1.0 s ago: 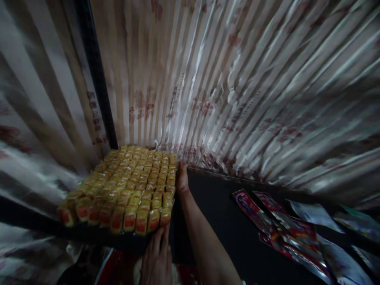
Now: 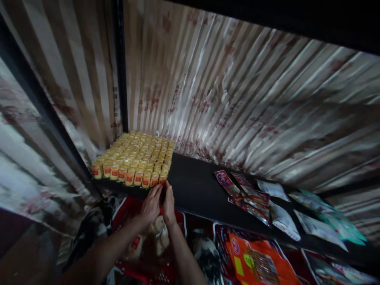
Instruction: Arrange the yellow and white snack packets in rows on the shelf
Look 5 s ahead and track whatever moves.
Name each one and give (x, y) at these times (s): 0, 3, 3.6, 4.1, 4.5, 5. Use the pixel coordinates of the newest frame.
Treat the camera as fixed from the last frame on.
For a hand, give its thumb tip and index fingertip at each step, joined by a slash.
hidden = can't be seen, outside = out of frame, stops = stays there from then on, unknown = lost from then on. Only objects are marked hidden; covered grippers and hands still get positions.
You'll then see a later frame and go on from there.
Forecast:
round white snack packet with red label: hidden hidden hidden (156, 232) (165, 230) (182, 217)
left hand: (157, 198)/(163, 187) (160, 232)/(163, 230) unknown
right hand: (169, 186)/(165, 181) (165, 229)/(166, 228) unknown

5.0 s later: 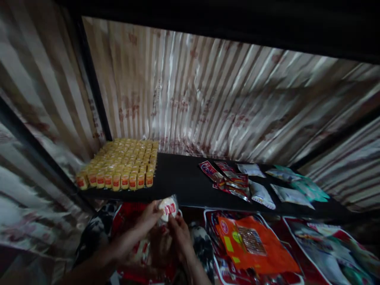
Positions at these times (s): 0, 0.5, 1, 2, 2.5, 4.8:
round white snack packet with red label: (169, 208) (171, 191) (171, 159) (163, 148) stops
left hand: (163, 211)/(165, 206) (168, 188)/(174, 186) (172, 167)/(172, 164) (168, 152)/(170, 151) (167, 152)/(167, 152) unknown
right hand: (171, 214)/(170, 216) (176, 193)/(175, 190) (174, 165)/(173, 165) (167, 153)/(169, 152) (167, 153)/(168, 153) (157, 228)/(156, 225)

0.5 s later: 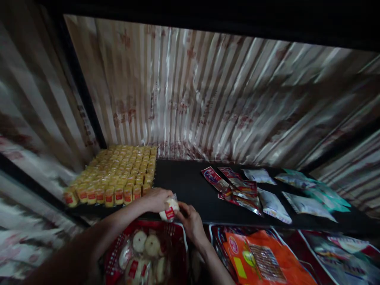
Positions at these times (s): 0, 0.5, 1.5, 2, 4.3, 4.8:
round white snack packet with red label: (169, 209) (170, 168) (162, 155) stops
left hand: (167, 204)/(173, 201) (171, 176)/(171, 173) (167, 159)/(169, 158) (166, 159)/(166, 159) unknown
right hand: (177, 210)/(175, 205) (173, 174)/(173, 174) (166, 159)/(168, 158) (166, 160)/(168, 159) (156, 250)/(155, 245) unknown

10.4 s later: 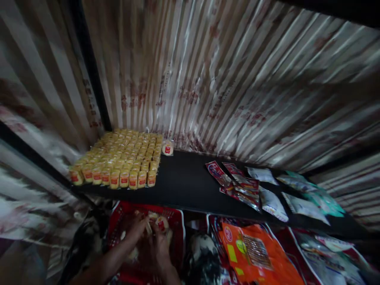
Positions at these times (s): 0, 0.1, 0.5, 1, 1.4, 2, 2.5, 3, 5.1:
round white snack packet with red label: hidden (152, 225) (163, 216) (175, 191) (177, 166) (170, 149) (169, 147) (168, 150) (168, 150)

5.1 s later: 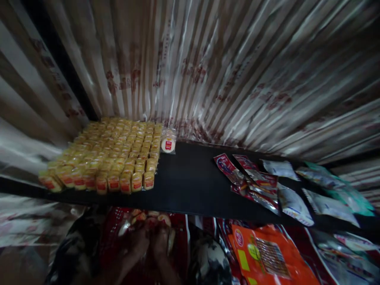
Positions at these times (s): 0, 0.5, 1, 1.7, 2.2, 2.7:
round white snack packet with red label: hidden (154, 238) (164, 249) (186, 193) (173, 152) (170, 146)
left hand: (146, 234)/(151, 226) (150, 241)/(149, 223) (156, 235)/(155, 229) (175, 194)/(181, 180) (173, 164)/(170, 157) (172, 156)/(170, 151)

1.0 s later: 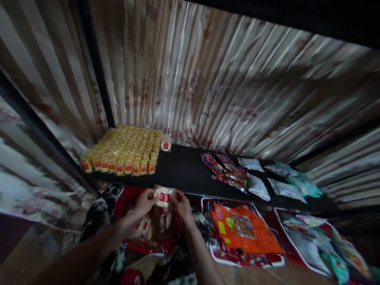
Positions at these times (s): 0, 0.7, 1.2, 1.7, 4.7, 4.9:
round white snack packet with red label: (163, 196) (176, 164) (169, 147) (168, 144) (165, 147) (165, 147)
left hand: (158, 199)/(157, 196) (171, 169)/(174, 162) (170, 156)/(167, 153) (169, 152)/(168, 150) (144, 214)/(146, 208) (143, 213)/(145, 207)
right hand: (170, 195)/(171, 191) (176, 169)/(175, 169) (171, 150)/(171, 151) (170, 149)/(170, 148) (146, 206)/(147, 210) (147, 207)/(148, 209)

